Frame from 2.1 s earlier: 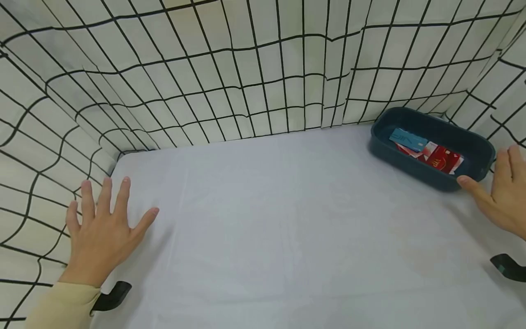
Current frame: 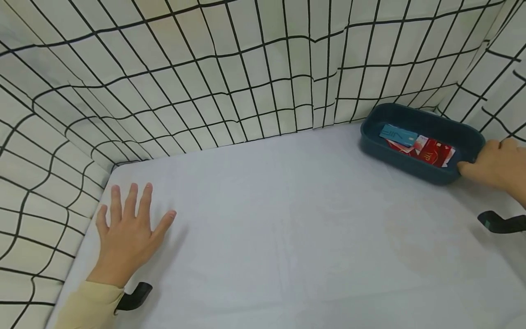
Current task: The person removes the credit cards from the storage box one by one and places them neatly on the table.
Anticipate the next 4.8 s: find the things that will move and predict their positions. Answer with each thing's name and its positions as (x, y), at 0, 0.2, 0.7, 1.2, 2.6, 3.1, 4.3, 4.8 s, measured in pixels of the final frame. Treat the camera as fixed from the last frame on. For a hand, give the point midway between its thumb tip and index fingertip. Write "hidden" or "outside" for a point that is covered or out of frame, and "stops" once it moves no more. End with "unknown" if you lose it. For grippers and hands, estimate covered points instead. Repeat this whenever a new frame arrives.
dark teal plastic storage box: (422, 144) (421, 144) (418, 145) (411, 148) (384, 164) (374, 169) (356, 180) (348, 184)
red VIP card: (435, 153) (434, 153) (433, 152) (426, 154) (401, 168) (392, 171) (374, 182) (366, 185)
left hand: (151, 198) (157, 198) (180, 195) (203, 183) unknown
right hand: (469, 157) (468, 156) (465, 160) (455, 166) (430, 174) (421, 180) (401, 189) (394, 190)

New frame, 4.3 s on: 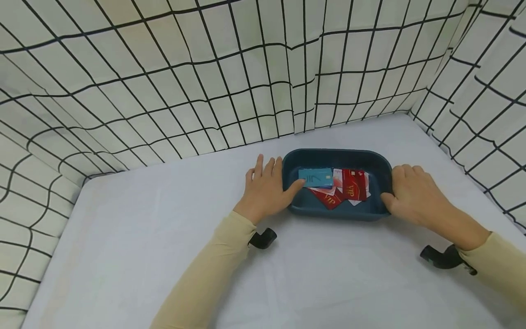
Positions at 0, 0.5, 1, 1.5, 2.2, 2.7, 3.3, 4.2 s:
dark teal plastic storage box: (337, 184) (329, 187) (323, 189) (311, 191) (295, 198) (282, 202) (271, 207) (251, 217)
red VIP card: (354, 185) (347, 188) (339, 189) (329, 191) (314, 196) (302, 200) (293, 203) (275, 211)
left hand: (280, 170) (266, 183) (258, 191) (247, 199) (231, 208) (218, 213) (208, 220) (188, 228)
right hand: (380, 191) (373, 192) (365, 191) (354, 192) (339, 196) (326, 200) (316, 201) (297, 210)

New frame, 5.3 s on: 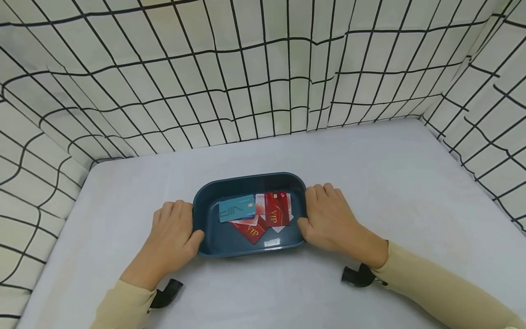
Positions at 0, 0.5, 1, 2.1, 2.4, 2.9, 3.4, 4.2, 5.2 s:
red VIP card: (277, 209) (272, 210) (272, 210) (271, 210) (271, 210) (271, 210) (269, 210) (266, 217) (265, 228)
left hand: (185, 222) (179, 225) (185, 206) (180, 211) stops
right hand: (298, 210) (291, 211) (291, 208) (257, 197) (257, 200) (257, 204) (255, 208) (254, 215) (250, 222)

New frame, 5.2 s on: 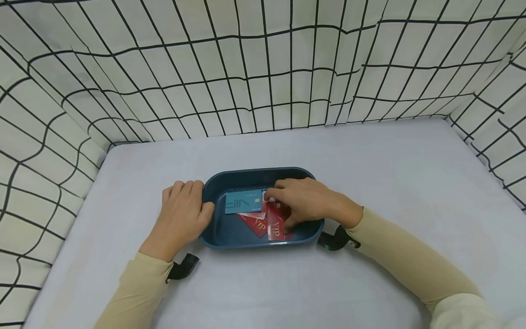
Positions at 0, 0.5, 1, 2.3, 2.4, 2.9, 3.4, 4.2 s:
right hand: (264, 216) (266, 218) (265, 208) (263, 197) (263, 197) (259, 201) (258, 207) (260, 210)

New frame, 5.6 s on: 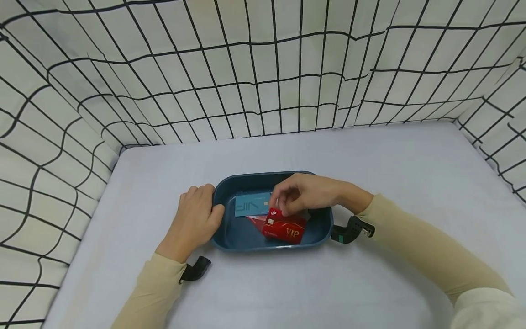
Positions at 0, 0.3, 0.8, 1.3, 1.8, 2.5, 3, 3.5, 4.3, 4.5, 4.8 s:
red VIP card: (284, 226) (281, 221) (280, 217) (278, 210) (282, 200) (300, 189) (317, 188) (333, 185) (348, 173) (349, 172) (352, 170)
right hand: (267, 210) (266, 203) (266, 200) (267, 191) (271, 181) (292, 170) (308, 168) (326, 165) (344, 156) (345, 155) (349, 154)

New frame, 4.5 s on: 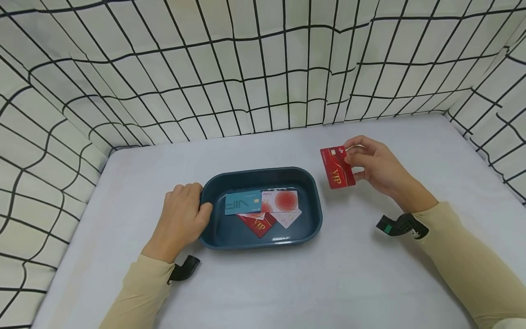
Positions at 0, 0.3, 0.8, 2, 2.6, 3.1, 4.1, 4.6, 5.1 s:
red VIP card: (338, 167) (341, 165) (342, 166) (335, 178) (332, 180) (331, 181) stops
right hand: (333, 150) (337, 150) (339, 151) (330, 164) (327, 168) (326, 168) (327, 173) (325, 166) (316, 160)

